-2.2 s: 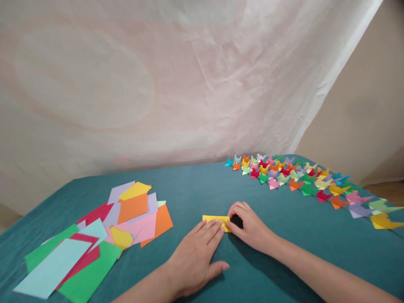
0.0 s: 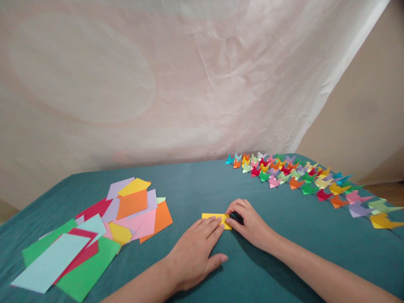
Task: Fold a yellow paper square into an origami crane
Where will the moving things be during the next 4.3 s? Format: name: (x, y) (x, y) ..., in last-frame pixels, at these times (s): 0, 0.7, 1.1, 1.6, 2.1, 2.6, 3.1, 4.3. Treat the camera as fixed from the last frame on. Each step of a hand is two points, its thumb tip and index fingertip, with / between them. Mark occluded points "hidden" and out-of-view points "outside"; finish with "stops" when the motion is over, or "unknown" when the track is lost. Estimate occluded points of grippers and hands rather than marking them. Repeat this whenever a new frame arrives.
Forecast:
left hand: (228, 261)/(228, 228) (221, 252)/(220, 225) (219, 250)/(219, 225) (217, 247)/(221, 226) (217, 252)/(221, 228) (217, 254)/(220, 227) (218, 255)/(224, 232) (210, 245)/(205, 235)
right hand: (229, 219)/(227, 218) (229, 220)/(227, 218) (229, 220)/(227, 217) (229, 227)/(221, 227) (227, 235)/(215, 231) (235, 237)/(227, 236) (233, 237)/(223, 236) (235, 235)/(230, 237)

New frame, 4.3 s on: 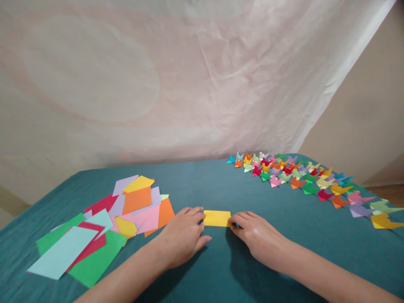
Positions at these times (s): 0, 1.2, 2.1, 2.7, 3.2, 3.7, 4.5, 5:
yellow origami paper: (217, 218) (217, 218) (216, 219) (222, 215) (221, 211) stops
left hand: (212, 239)/(207, 230) (207, 225)/(208, 224) (207, 220)/(212, 209) (218, 216)/(221, 211) (215, 210)/(218, 202) (213, 207)/(216, 200) (221, 222)/(222, 203) (218, 217)/(221, 204)
right hand: (236, 231)/(231, 233) (224, 225)/(223, 214) (223, 217)/(224, 221) (226, 211)/(227, 215) (227, 209)/(228, 213) (229, 209)/(225, 208) (228, 207)/(225, 204) (233, 199)/(225, 205)

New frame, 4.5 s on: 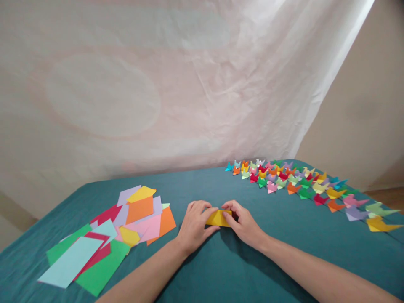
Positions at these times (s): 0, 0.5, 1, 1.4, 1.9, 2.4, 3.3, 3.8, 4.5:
left hand: (219, 228)/(219, 210) (216, 224)/(218, 211) (213, 221)/(217, 214) (214, 222)/(220, 222) (212, 219)/(217, 222) (218, 231)/(219, 223) (212, 217)/(216, 212) (232, 249)/(230, 219) (232, 247)/(228, 220)
right hand: (225, 214)/(222, 210) (228, 206)/(222, 212) (227, 206)/(225, 215) (226, 214)/(228, 211) (233, 213)/(226, 216) (233, 216)/(223, 217) (228, 209)/(229, 216) (228, 210)/(229, 215) (228, 211)/(225, 212)

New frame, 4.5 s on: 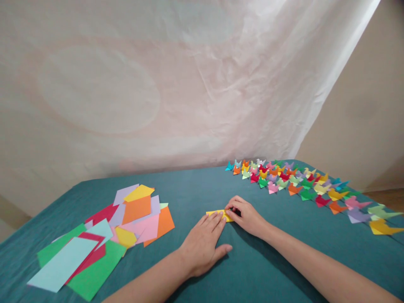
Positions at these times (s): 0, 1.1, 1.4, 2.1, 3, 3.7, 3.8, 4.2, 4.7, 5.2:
right hand: (229, 212)/(225, 213) (230, 213)/(229, 215) (233, 214)/(229, 214) (236, 213)/(232, 216) (232, 227)/(226, 219) (233, 226)/(229, 222) (233, 226)/(230, 222) (234, 228)/(226, 228) (233, 234)/(222, 227) (236, 234)/(229, 230)

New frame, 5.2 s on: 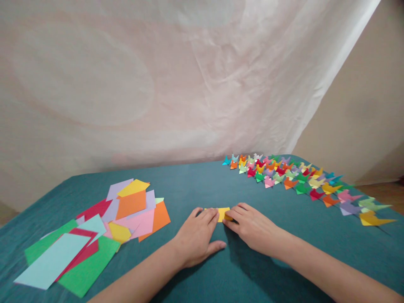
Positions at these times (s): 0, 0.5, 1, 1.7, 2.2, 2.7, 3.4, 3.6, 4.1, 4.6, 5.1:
yellow origami paper: (220, 215) (222, 215) (220, 214) (220, 214) (217, 215) (217, 215) (215, 216) (215, 216) (215, 217) (217, 215) (228, 208)
left hand: (227, 246)/(223, 218) (227, 246)/(223, 217) (227, 246)/(224, 216) (223, 246)/(226, 222) (218, 243)/(214, 225) (212, 235)/(207, 231) (209, 224)/(209, 216) (211, 229)/(211, 210) (210, 229)/(211, 212) (209, 225)/(213, 214) (213, 207)/(217, 192)
right hand: (232, 228)/(226, 224) (239, 223)/(232, 223) (230, 220)/(223, 219) (230, 226)/(222, 221) (230, 227)/(223, 220) (230, 227)/(224, 222) (229, 219)/(222, 220) (229, 220)/(220, 220) (229, 220)/(218, 219) (228, 216)/(219, 204) (231, 200)/(229, 196)

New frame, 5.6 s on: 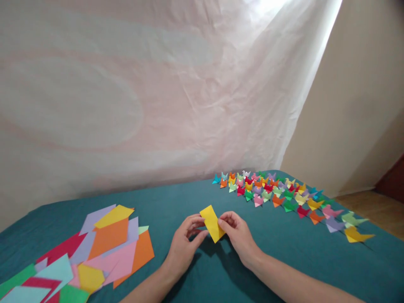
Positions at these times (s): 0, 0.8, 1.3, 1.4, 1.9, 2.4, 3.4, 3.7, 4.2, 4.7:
yellow origami paper: (213, 224) (207, 236) (206, 238) (206, 238) (205, 237) (207, 239) (211, 233) (210, 236) (206, 234) (205, 236)
left hand: (206, 232)/(204, 222) (207, 232)/(209, 222) (205, 229)/(209, 222) (205, 229)/(208, 222) (203, 228)/(207, 220) (206, 231)/(209, 222) (207, 233)/(210, 230) (207, 231)/(210, 234) (206, 234)/(209, 224) (202, 229)/(208, 226)
right hand: (218, 220)/(221, 222) (219, 229)/(216, 220) (217, 231)/(212, 225) (217, 232)/(212, 225) (215, 235)/(210, 225) (215, 234)/(211, 229) (217, 234)/(214, 222) (216, 235)/(213, 224) (215, 236)/(213, 230) (216, 233)/(212, 231)

